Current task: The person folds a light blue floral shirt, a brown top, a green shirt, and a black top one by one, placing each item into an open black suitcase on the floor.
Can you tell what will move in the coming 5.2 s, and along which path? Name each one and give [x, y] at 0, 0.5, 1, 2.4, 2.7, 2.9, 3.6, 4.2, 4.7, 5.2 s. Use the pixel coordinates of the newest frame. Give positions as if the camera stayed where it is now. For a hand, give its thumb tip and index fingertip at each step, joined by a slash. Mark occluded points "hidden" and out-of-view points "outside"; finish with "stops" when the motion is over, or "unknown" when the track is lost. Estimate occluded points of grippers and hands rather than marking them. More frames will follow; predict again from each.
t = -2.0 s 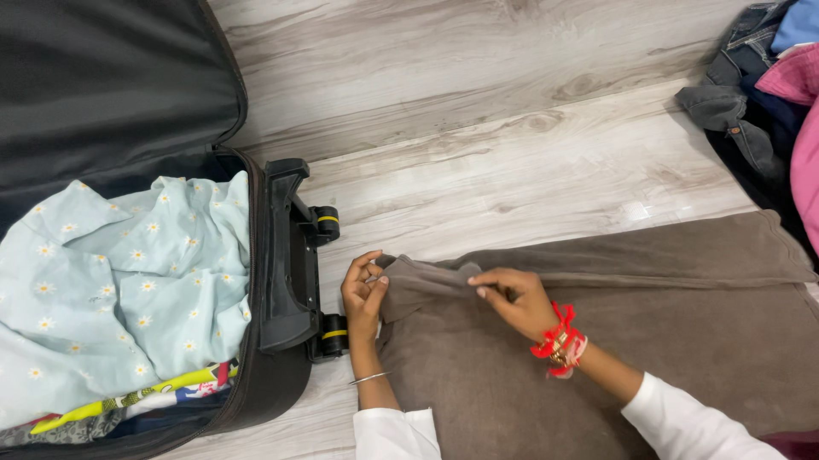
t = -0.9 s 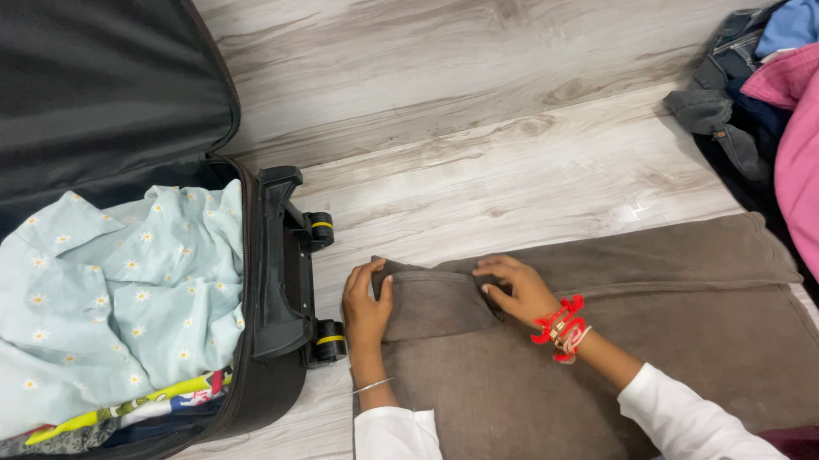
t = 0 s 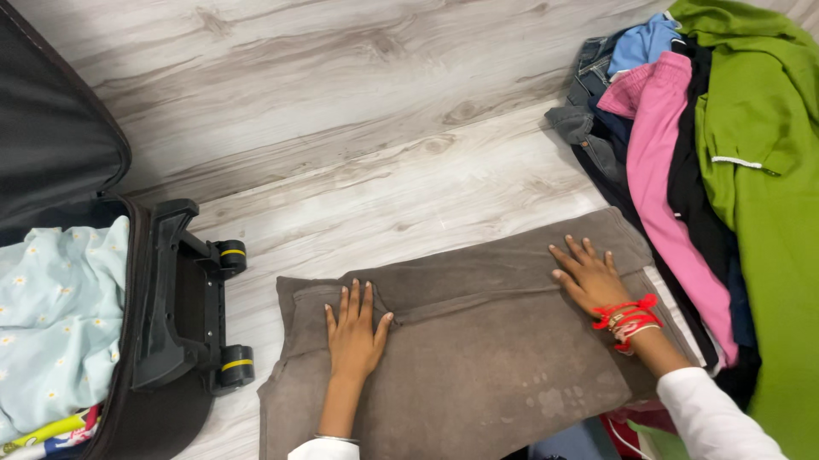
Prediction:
brown t-shirt: [467, 342] [434, 283] [433, 271] [458, 312] [452, 293] [448, 289] [446, 295] [472, 313] [472, 326] [446, 337]
left hand: [391, 314]/[367, 283] [360, 257]/[339, 233] [368, 288]/[344, 260] [320, 369]/[299, 370] [322, 281]/[314, 280] [321, 317]/[319, 306] [319, 383]/[304, 348] [504, 370]/[491, 345] [650, 398]/[649, 384] [512, 369]/[509, 359]
right hand: [557, 275]/[554, 248] [506, 216]/[504, 190] [533, 253]/[526, 220] [629, 291]/[623, 281] [584, 260]/[574, 245] [602, 264]/[591, 249] [572, 326]/[555, 291] [643, 288]/[638, 265] [630, 301]/[620, 266] [532, 280]/[515, 247]

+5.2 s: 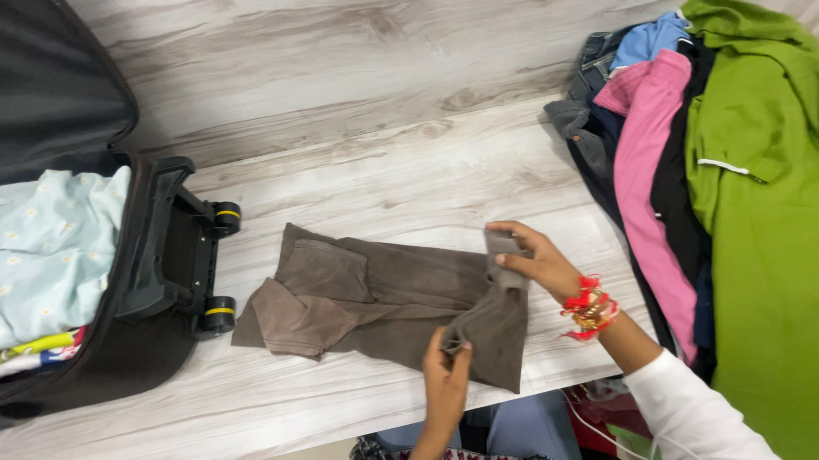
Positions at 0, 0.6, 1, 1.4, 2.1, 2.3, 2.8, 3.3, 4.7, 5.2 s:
brown t-shirt: [409, 307] [408, 307] [422, 315] [417, 311] [426, 317] [410, 317] [436, 305] [398, 331] [198, 253] [45, 249]
left hand: [469, 344]/[469, 335] [447, 357]/[437, 339] [439, 406]/[422, 381] [431, 435]/[436, 418] [348, 307]/[339, 293] [345, 308]/[320, 293] [327, 328]/[324, 310] [296, 340]/[296, 318] [14, 291]/outside outside
right hand: [499, 261]/[488, 229] [485, 313]/[473, 284] [529, 394]/[509, 364] [535, 365]/[523, 357] [460, 237]/[454, 207] [420, 272]/[412, 257] [361, 338]/[366, 307] [376, 306]/[368, 279] [238, 237]/[210, 193] [9, 251]/outside

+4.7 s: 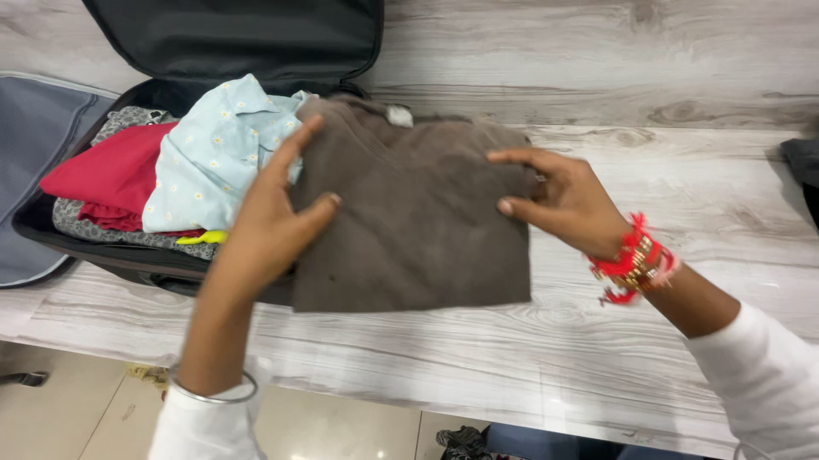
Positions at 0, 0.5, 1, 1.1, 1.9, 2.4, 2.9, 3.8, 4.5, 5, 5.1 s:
brown t-shirt: [412, 211] [256, 161] [276, 169] [275, 167] [295, 167] stops
green shirt with white trim: outside outside outside outside outside outside outside outside [778, 280] [727, 287] [716, 340]
left hand: [332, 204]/[312, 122] [249, 136]/[198, 93] [281, 154]/[245, 121] [282, 153]/[244, 118] [270, 145]/[197, 120] [644, 303]/[644, 268] [729, 324]/[718, 294] [718, 329]/[717, 319] [365, 239]/[374, 223] [350, 283]/[360, 266] [340, 290]/[346, 274]
right hand: [503, 210]/[490, 162] [294, 168]/[274, 125] [284, 216]/[273, 145] [285, 216]/[276, 146] [552, 289]/[555, 250] [645, 338]/[647, 313] outside [764, 428]/[757, 388] outside [810, 369]/outside outside

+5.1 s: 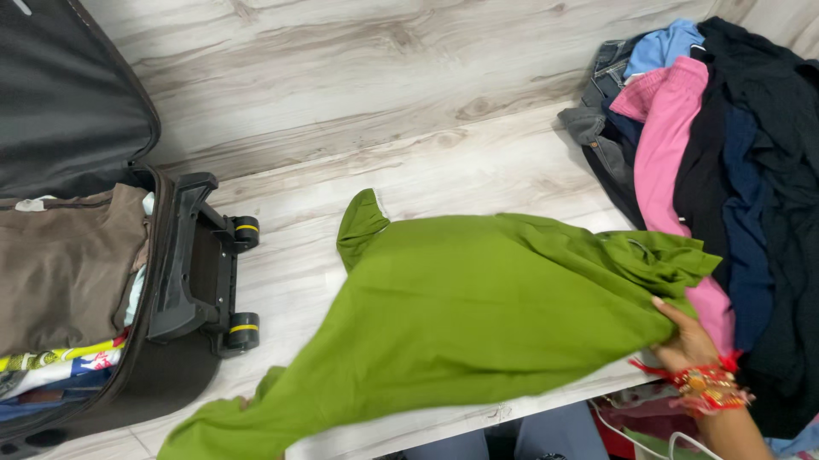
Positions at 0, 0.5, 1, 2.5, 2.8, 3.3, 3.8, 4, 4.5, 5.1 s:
green shirt with white trim: [467, 313] [476, 350] [440, 270] [467, 144] [494, 241] [466, 313] [473, 299] [465, 293] [466, 298] [486, 299]
left hand: [187, 378]/[195, 355] [407, 404]/[394, 359] [373, 286]/[356, 259] [151, 222]/[146, 216] [271, 389]/[264, 362] [368, 312]/[353, 285] [365, 280]/[353, 252] [368, 275]/[362, 249] [463, 350]/[451, 305] [338, 308]/[318, 288]
right hand: [653, 300]/[647, 282] [656, 266]/[648, 239] [705, 203]/[702, 191] [781, 142]/[799, 125] [717, 261]/[708, 245] [606, 286]/[603, 255] [589, 311]/[588, 277] [634, 289]/[650, 253] [642, 251]/[646, 226] [674, 263]/[675, 235]

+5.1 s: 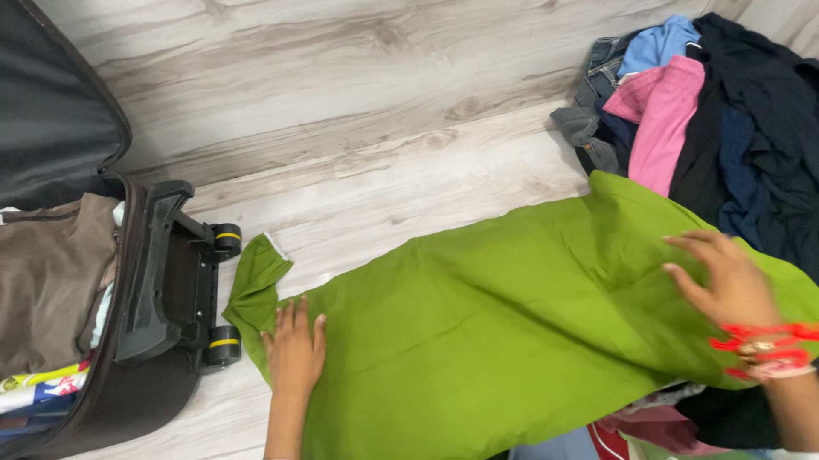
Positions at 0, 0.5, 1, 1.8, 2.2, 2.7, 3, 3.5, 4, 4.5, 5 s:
green shirt with white trim: [499, 332] [499, 332] [499, 332] [464, 304] [461, 316] [469, 312] [467, 315] [468, 315] [470, 313] [465, 313] [479, 310]
left hand: [324, 319]/[303, 298] [316, 264]/[298, 238] [294, 258]/[291, 236] [276, 262]/[284, 253] [274, 297]/[284, 284] [357, 261]/[345, 239] [376, 276]/[364, 249] [379, 274]/[366, 246] [381, 272]/[368, 246] [381, 274]/[366, 247] [399, 270]/[383, 243]
right hand: [670, 271]/[670, 241] [536, 233]/[532, 205] [564, 201]/[561, 172] [617, 216]/[601, 201] [660, 235]/[669, 207] [591, 219]/[590, 200] [594, 225]/[609, 214] [650, 219]/[664, 214] [668, 201]/[683, 207] [671, 206]/[694, 210] [681, 201]/[695, 209]

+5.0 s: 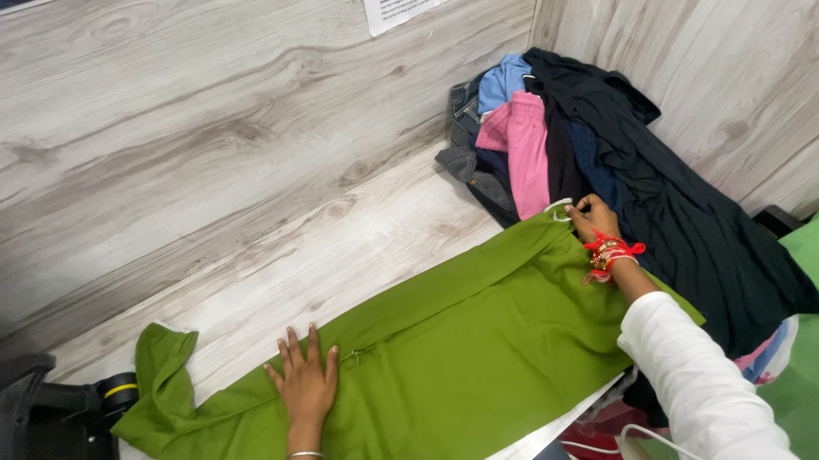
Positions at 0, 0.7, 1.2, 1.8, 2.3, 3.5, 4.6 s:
green shirt with white trim: [429, 358] [410, 364] [410, 364] [364, 400] [382, 375] [401, 366] [418, 372]
left hand: [333, 349]/[310, 325] [260, 402]/[238, 382] [240, 391]/[243, 388] [249, 388]/[250, 389] [272, 381]/[269, 381] [307, 413]/[307, 406] [266, 393]/[234, 373]
right hand: [566, 207]/[579, 211] [418, 309]/[416, 283] [258, 353]/[254, 341] [140, 349]/[122, 349] outside [247, 374]/[238, 357] [537, 241]/[534, 209]

